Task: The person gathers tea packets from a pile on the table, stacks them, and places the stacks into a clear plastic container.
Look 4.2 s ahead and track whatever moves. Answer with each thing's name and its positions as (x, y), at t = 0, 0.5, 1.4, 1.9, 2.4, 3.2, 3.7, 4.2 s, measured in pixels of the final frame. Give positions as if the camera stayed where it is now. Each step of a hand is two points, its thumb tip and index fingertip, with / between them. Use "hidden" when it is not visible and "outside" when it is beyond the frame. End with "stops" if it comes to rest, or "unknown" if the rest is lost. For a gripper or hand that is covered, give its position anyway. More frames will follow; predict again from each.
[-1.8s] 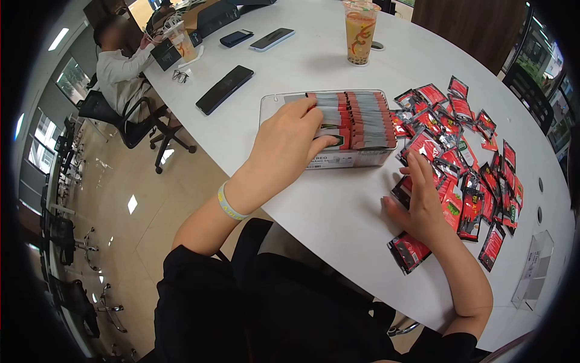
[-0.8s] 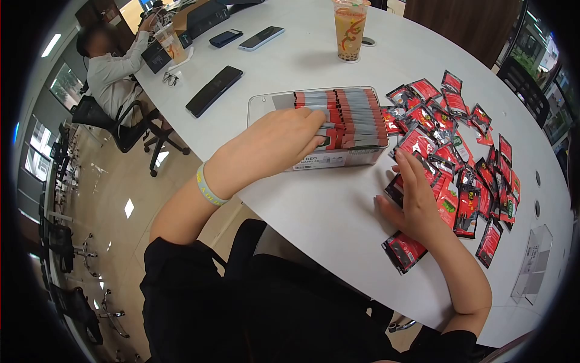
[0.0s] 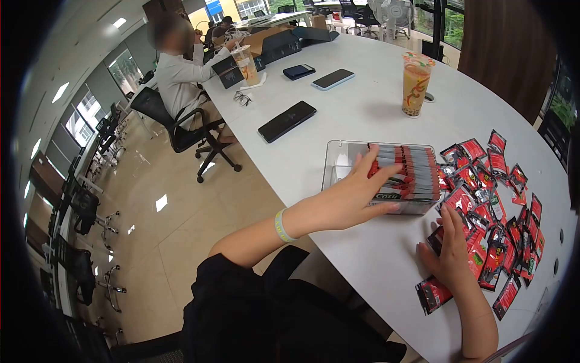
left hand: (392, 213)/(388, 163) (378, 141)/(359, 141) (370, 136)/(395, 155) (376, 138)/(394, 161) (379, 138)/(399, 156) (381, 165)/(385, 168) (388, 160)/(392, 163) (400, 185)/(399, 175)
right hand: (425, 247)/(443, 208) (396, 215)/(412, 167) (392, 194)/(393, 187) (397, 185)/(399, 183) (396, 176)/(392, 176) (398, 174)/(397, 168) (407, 162)/(406, 145) (410, 194)/(409, 188)

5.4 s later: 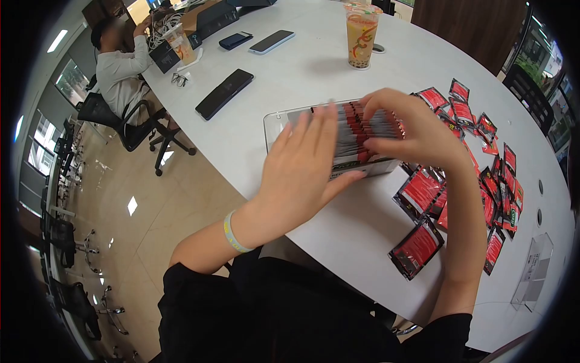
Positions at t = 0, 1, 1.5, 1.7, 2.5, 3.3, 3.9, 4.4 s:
left hand: (355, 179)/(323, 105) (355, 175)/(346, 119) unknown
right hand: (374, 143)/(375, 121) (365, 179)/(368, 100) (363, 178)/(369, 102) (361, 179)/(370, 103) (361, 178)/(369, 102) (357, 172)/(375, 101) stops

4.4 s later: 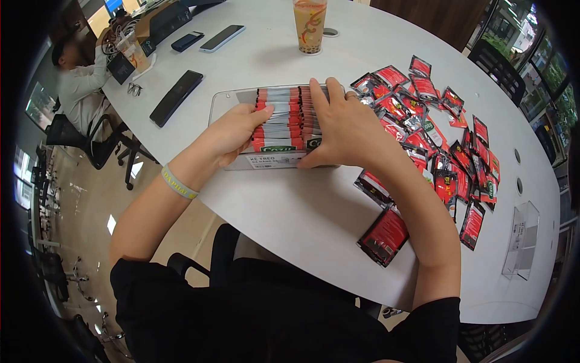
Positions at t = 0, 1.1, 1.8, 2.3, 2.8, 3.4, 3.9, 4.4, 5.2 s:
stack of red Cozy tea packets: hidden hidden hidden (412, 131) (399, 140) (399, 152) (392, 144) (396, 142) (390, 134)
red Cozy tea packet: (458, 120) (458, 120) (458, 120) (458, 120) (458, 120) (448, 117) (447, 108) (401, 139) (392, 132)
left hand: (277, 105)/(282, 120) (272, 99)/(277, 123) (404, 217)/(432, 170) (400, 153)/(402, 135) (399, 149)/(409, 159) (401, 163)/(405, 162) (399, 155)/(403, 157) (401, 157)/(404, 158) (398, 149)/(405, 147)
right hand: (311, 160)/(322, 84) (309, 161)/(322, 82) (428, 131)/(438, 119) (422, 120)/(415, 125) (443, 127)/(449, 126) (445, 128)/(457, 116) (460, 115)/(459, 108) (415, 143)/(420, 140) (439, 123)/(446, 125)

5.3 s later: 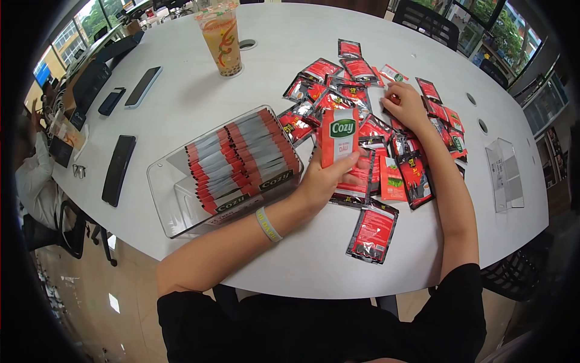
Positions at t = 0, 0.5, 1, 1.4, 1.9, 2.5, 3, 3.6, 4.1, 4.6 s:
stack of red Cozy tea packets: (341, 137) (336, 146) (331, 141) (334, 140) (338, 142) (330, 144) (360, 175) (361, 186) (345, 168) (340, 161)
red Cozy tea packet: (377, 78) (379, 80) (362, 112) (333, 138) (340, 142) hidden hidden hidden hidden hidden
red Cozy tea packet: (394, 75) (394, 75) (394, 75) (394, 75) (393, 70) (355, 149) hidden hidden hidden hidden
red Cozy tea packet: hidden hidden hidden hidden hidden hidden hidden hidden (404, 133) (346, 120)
left hand: (354, 154)/(358, 144) (343, 140)/(353, 132) (357, 148)/(349, 130) (350, 151)/(348, 134) (362, 153)/(336, 120) (339, 131)/(353, 131) (379, 203)/(373, 143) (385, 219)/(383, 157) (352, 144)/(356, 133) (332, 130)/(342, 119)
right hand: (383, 99)/(389, 97) (382, 87)/(379, 74) (371, 92)/(363, 81) (341, 101)/(333, 93) (390, 85)/(391, 79) (369, 190)/(361, 171) (390, 138)/(389, 137) (394, 126)/(399, 123) (398, 133)/(400, 128) (373, 140)/(367, 123)

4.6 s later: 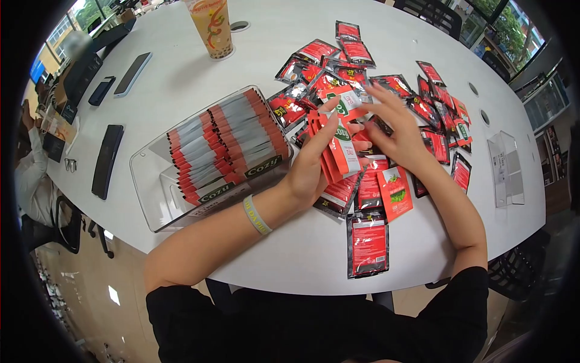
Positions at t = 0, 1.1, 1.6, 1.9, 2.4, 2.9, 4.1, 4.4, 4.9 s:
stack of red Cozy tea packets: (335, 147) (369, 163) (362, 159) (360, 164) (369, 164) (350, 158) (386, 217) (402, 218) (392, 217)
red Cozy tea packet: (343, 103) (345, 118) hidden hidden hidden hidden hidden hidden hidden
orange-red tea packet with green picture: (395, 192) (395, 192) (395, 192) (395, 192) (402, 198) (420, 163) (396, 219) hidden hidden
left hand: (327, 113)/(339, 102) (389, 202)/(365, 114) (380, 183)/(352, 118) (386, 195)/(350, 112) (382, 189)/(354, 109) (371, 173)/(350, 103) (412, 227)/(403, 183) (416, 239)/(390, 157) (418, 257)/(387, 163)
right hand: (372, 125)/(366, 107) (370, 131)/(360, 119) (372, 122)/(366, 109) (392, 166)/(392, 166) (397, 234)/(404, 166) (403, 189)/(432, 130) (370, 245)/(432, 187) (373, 247)/(441, 170) (376, 235)/(427, 177)

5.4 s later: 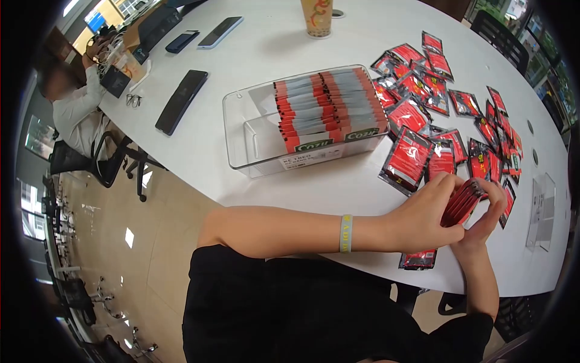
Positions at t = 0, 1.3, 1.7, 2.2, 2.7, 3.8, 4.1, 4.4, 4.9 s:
stack of red Cozy tea packets: (462, 203) (233, 107) (258, 119) (261, 131) (258, 134) (262, 139) (264, 137) stops
left hand: (456, 234)/(458, 185) (244, 125)/(232, 105) (258, 135)/(244, 109) (273, 136)/(276, 83) (260, 143)/(254, 94) (248, 126)/(244, 96) (269, 114)/(263, 96) (240, 116)/(242, 104) (271, 143)/(257, 73)
right hand: (449, 210)/(496, 176) (451, 233)/(503, 270) (446, 228)/(501, 248) (444, 228)/(493, 244) (442, 229)/(486, 240) (440, 227)/(480, 234) (440, 227)/(474, 229) (439, 229)/(483, 226) (440, 226)/(484, 220)

